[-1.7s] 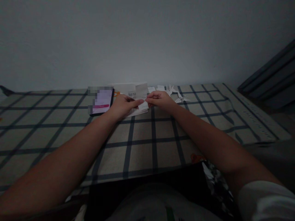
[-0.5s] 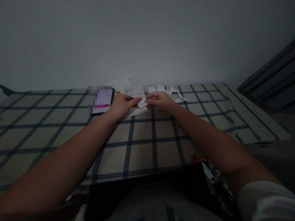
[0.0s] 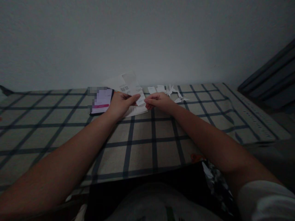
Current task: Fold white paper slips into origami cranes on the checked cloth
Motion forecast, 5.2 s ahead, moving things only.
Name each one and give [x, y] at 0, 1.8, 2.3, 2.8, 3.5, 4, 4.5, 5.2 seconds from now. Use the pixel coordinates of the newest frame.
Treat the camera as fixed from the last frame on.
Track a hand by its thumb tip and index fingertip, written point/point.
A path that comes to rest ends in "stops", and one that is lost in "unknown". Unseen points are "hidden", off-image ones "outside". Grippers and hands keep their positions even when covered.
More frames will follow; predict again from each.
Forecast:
white printed paper sheet: [131, 90] [142, 100] [140, 101] [140, 108] [142, 110] stops
left hand: [141, 97]/[138, 102] [141, 96]/[138, 88] [144, 99]/[139, 100] [142, 96]/[140, 96] [143, 99]/[139, 100] [144, 101]/[140, 103] [144, 102]/[141, 103] [136, 94]/[137, 97]
right hand: [144, 101]/[146, 105] [147, 97]/[146, 93] [150, 93]/[145, 90] [144, 104]/[147, 105] [145, 104]/[148, 105] [144, 103]/[146, 104] stops

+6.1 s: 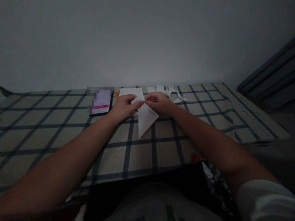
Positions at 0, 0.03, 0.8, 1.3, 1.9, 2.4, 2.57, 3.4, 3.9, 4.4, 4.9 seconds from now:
white printed paper sheet: [145, 115] [144, 115] [135, 104] [131, 100] [146, 114] [147, 115] [147, 115] [148, 114] [151, 117] stops
left hand: [145, 103]/[141, 105] [145, 103]/[141, 105] [130, 91]/[126, 92] [125, 85]/[122, 89] [144, 102]/[141, 103] [142, 105]/[143, 104] [141, 104]/[142, 103] [139, 99]/[140, 99] [143, 104]/[141, 104] stops
right hand: [145, 103]/[146, 103] [145, 103]/[146, 103] [147, 101]/[148, 101] [151, 99]/[152, 99] [144, 105]/[147, 107] [145, 107]/[148, 108] [145, 107]/[148, 108] [147, 104]/[151, 106] [146, 104]/[147, 104] stops

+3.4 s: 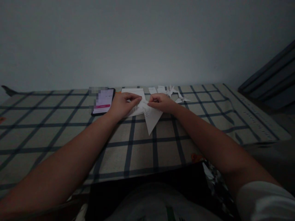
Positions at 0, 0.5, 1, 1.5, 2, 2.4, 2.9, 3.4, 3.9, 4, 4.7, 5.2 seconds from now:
white printed paper sheet: [149, 114] [152, 117] [153, 118] [153, 118] [153, 118] [144, 111] [134, 100] [145, 115] [146, 116] [146, 116] [148, 117] [148, 115]
left hand: [141, 99]/[141, 99] [144, 104]/[143, 104] [146, 105]/[143, 106] [146, 104]/[143, 105] [146, 104]/[142, 106] [136, 95]/[132, 97] [123, 83]/[120, 89] [145, 98]/[140, 100] [145, 101]/[141, 103] [146, 102]/[142, 104] [142, 101]/[138, 103] [142, 97]/[140, 100]

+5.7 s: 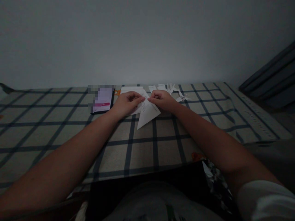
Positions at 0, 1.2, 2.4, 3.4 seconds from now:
white printed paper sheet: [147, 110] [138, 115] [144, 120] [143, 119]
right hand: [148, 100]/[154, 102] [147, 97]/[151, 98] [146, 103]/[146, 102] [146, 103]/[145, 103]

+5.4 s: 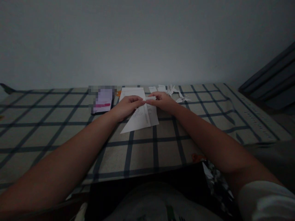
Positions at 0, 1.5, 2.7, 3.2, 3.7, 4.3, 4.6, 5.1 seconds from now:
white printed paper sheet: [142, 116] [141, 114] [141, 112] [142, 112] [141, 111] [141, 110] [141, 109] [141, 108]

